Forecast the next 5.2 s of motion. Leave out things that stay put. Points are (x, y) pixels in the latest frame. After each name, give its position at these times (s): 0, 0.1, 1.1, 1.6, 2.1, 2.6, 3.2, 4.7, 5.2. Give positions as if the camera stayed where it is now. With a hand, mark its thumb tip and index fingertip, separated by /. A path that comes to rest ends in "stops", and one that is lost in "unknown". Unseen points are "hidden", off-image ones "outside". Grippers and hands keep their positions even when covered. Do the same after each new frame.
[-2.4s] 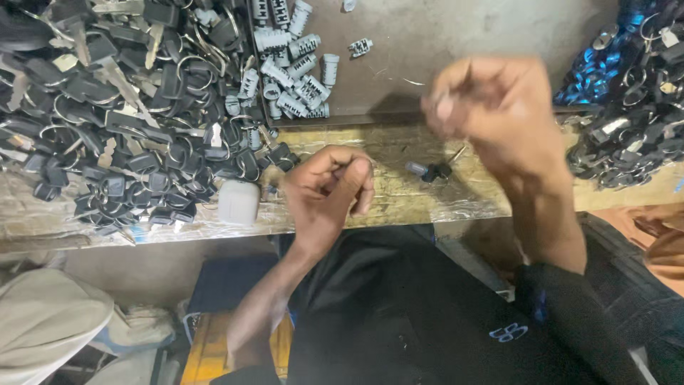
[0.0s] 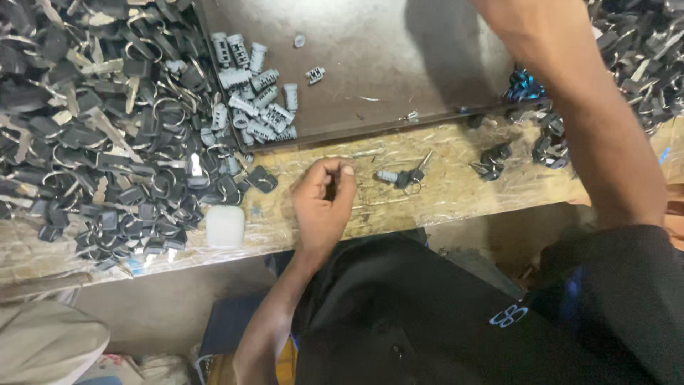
grey lock cylinder: (314, 76) (314, 76) (314, 76) (293, 85) (321, 95) (395, 210) (393, 219) (389, 239) (317, 183)
left hand: (350, 166)/(349, 168) (348, 170)/(350, 171) (359, 209)/(365, 205) (327, 190)/(325, 191) (325, 188)/(328, 192) (377, 207)/(384, 220) (390, 222)/(384, 230) (413, 245)/(403, 234) (321, 177)/(318, 172)

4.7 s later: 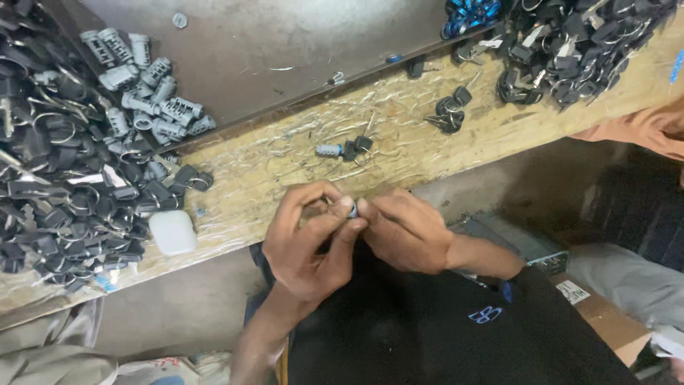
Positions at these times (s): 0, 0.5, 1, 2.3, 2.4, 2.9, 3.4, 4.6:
pair of black keys on a ring with lock cylinder: (351, 149) (351, 149) (351, 149) (351, 149) (351, 149) (351, 152) (348, 188) hidden
grey lock cylinder: (353, 211) (274, 159) (276, 149) (331, 186) (309, 185) (318, 198) (312, 227) hidden
blue metal cap: hidden hidden outside (336, 183) (313, 182) (324, 195) (319, 225) hidden
left hand: (359, 214)/(344, 203) (273, 156)/(267, 152) (278, 151)/(273, 147) (342, 183)/(338, 173) (317, 184)/(315, 177) (327, 198)/(327, 187) (314, 219)/(313, 207) (294, 145)/(302, 152)
right hand: (363, 214)/(363, 201) outside outside (374, 182)/(353, 167) (387, 160)/(358, 140) (360, 176)/(363, 159) (347, 204)/(358, 201) unknown

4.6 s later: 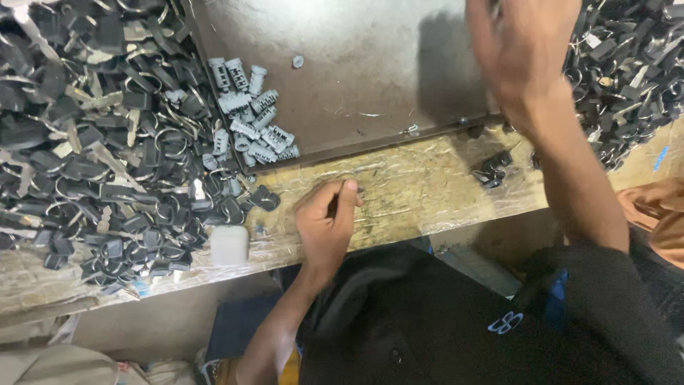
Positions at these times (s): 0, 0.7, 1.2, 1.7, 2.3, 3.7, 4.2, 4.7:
left hand: (352, 183)/(357, 190) (351, 189)/(349, 183) (329, 178)/(333, 176) (334, 191)/(337, 189) (372, 211)/(378, 208) (346, 186)/(342, 185) (340, 182)/(343, 183) (358, 221)/(367, 216)

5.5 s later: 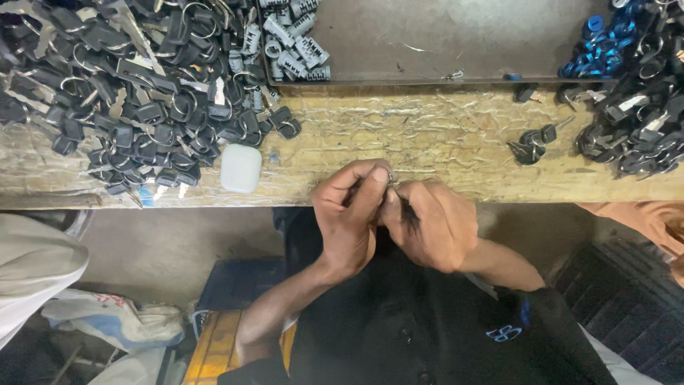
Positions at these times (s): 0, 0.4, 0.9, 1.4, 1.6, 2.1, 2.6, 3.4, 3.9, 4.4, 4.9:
grey lock cylinder: outside outside outside outside (394, 6) (414, 175) (417, 178) (408, 179) (410, 181) (385, 144) (377, 142)
left hand: (380, 175)/(389, 174) (376, 175)/(385, 174) (365, 162)/(371, 163) (351, 155)/(352, 156) (359, 148)/(363, 152) (392, 165)/(401, 177) (401, 172)/(403, 179) (399, 172)/(390, 177) (406, 187)/(399, 180) (382, 144)/(381, 138) (377, 142)/(374, 137)
right hand: (397, 183)/(405, 184) (399, 181)/(403, 177) (373, 163)/(372, 150) (314, 1)/outside (378, 28)/outside (420, 175)/(421, 159) (420, 183)/(422, 164) (420, 181)/(416, 167) (397, 195)/(414, 184) outside (560, 27)/(573, 9)

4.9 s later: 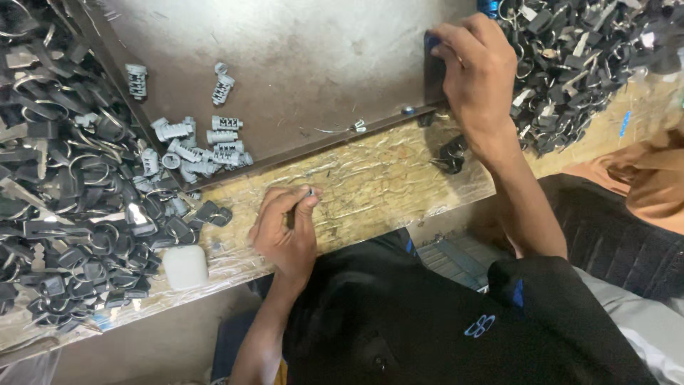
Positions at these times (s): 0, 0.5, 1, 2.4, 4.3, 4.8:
grey lock cylinder: (311, 194) (339, 203) (350, 262) (334, 234) hidden hidden
blue metal cap: (432, 41) (412, 76) (358, 252) (335, 232) hidden hidden
single black-headed key: (426, 119) (426, 119) (426, 119) (382, 217) hidden hidden
left hand: (311, 192)/(307, 190) (338, 202)/(334, 197) (355, 246)/(347, 241) (339, 234)/(341, 221) (343, 185)/(345, 191) (333, 201)/(342, 204)
right hand: (438, 48)/(441, 33) (426, 77)/(426, 78) (363, 263)/(363, 244) (385, 214)/(380, 196) unknown

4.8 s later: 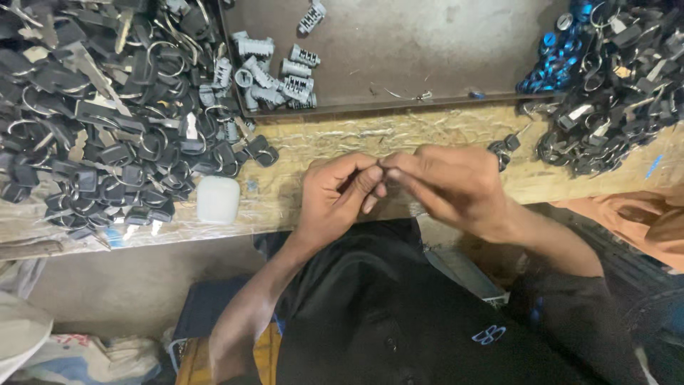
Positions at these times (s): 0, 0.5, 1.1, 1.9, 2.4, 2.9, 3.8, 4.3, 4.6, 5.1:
grey lock cylinder: (311, 18) (311, 18) (311, 18) (311, 18) (311, 18) (311, 18) (311, 18) (311, 18) (311, 18) (428, 106)
left hand: (378, 172)/(384, 177) (369, 163)/(365, 156) (370, 186)/(372, 184) (376, 181)/(374, 188) (357, 162)/(352, 167) (345, 154)/(346, 153) (353, 198)/(362, 191) (352, 190)/(357, 188) (339, 162)/(341, 162) (354, 172)/(362, 177)
right hand: (398, 176)/(391, 161) outside (391, 186)/(388, 178) (389, 183)/(388, 178) outside (341, 13)/(360, 8) (363, 205)/(377, 182) (355, 192)/(357, 179) (354, 51)/(339, 32) (424, 106)/(425, 90)

